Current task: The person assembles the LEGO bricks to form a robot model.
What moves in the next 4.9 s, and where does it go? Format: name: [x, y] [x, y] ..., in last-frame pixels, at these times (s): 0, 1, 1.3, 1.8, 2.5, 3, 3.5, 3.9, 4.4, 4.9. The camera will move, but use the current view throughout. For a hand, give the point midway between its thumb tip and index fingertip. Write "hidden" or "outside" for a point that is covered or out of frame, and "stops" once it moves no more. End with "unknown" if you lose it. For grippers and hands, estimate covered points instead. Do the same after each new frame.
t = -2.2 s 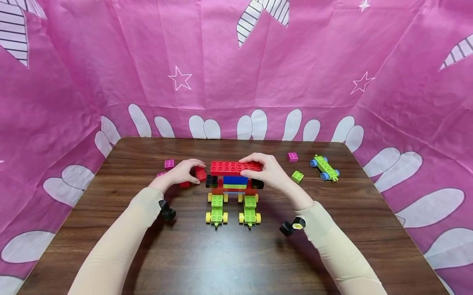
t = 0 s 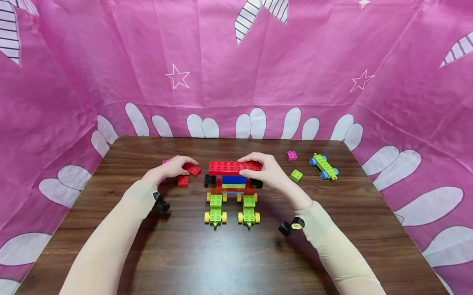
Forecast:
red 2x4 brick: [192, 169] [192, 157] [195, 149] [210, 141] [232, 154] [235, 159] stops
left hand: [196, 170] [196, 157] [199, 149] [214, 141] [238, 154] [240, 160] [240, 161] [234, 160] stops
right hand: [243, 168] [243, 167] [244, 165] [246, 158] [248, 154] [248, 160] stops

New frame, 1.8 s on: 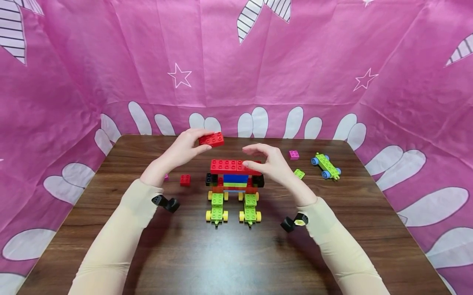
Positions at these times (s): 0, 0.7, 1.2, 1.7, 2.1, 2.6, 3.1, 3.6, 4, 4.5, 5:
red 2x4 brick: [211, 140] [234, 153] [237, 158] stops
left hand: [216, 140] [239, 153] [242, 159] [241, 160] [236, 160] stops

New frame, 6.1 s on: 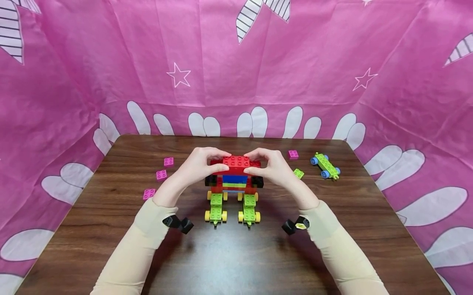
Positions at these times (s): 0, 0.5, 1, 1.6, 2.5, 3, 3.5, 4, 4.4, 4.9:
pink 2x2 brick: [149, 193] [149, 193] [149, 193] [149, 193] [149, 193] [149, 194] [149, 194] [156, 185] [171, 170] [188, 159]
left hand: [234, 162] [233, 162] [222, 159] [190, 163] [159, 186] [154, 195] [154, 196] [162, 186] [177, 170] [194, 158]
right hand: [249, 164] [249, 165] [243, 162] [236, 161] stops

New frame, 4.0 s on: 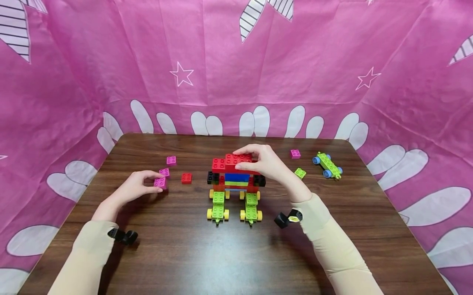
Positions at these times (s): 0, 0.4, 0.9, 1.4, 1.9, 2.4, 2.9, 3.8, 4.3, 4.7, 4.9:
pink 2x2 brick: [160, 183] [175, 168] [191, 157] [206, 153] [210, 159] stops
left hand: [165, 184] [180, 169] [196, 157] [211, 155] [217, 161] stops

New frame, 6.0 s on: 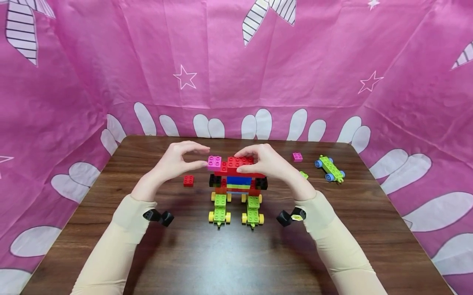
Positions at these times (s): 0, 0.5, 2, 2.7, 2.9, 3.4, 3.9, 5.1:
pink 2x2 brick: hidden [167, 178] [167, 175] [167, 175] [166, 174] [175, 167] [192, 157] [205, 159]
left hand: [211, 157] [187, 157] [170, 176] [170, 176] [170, 175] [180, 167] [197, 158] [211, 161]
right hand: [240, 164] [233, 161] [220, 164] stops

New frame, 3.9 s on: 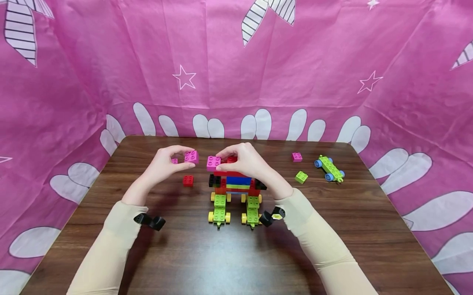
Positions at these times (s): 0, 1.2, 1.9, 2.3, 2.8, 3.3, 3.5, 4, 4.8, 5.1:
pink 2x2 brick: [191, 157] [204, 158] stops
left hand: [197, 158] [211, 160] [212, 159] [212, 160] [212, 160] [213, 160] [214, 161] [214, 161] [213, 161] [208, 153]

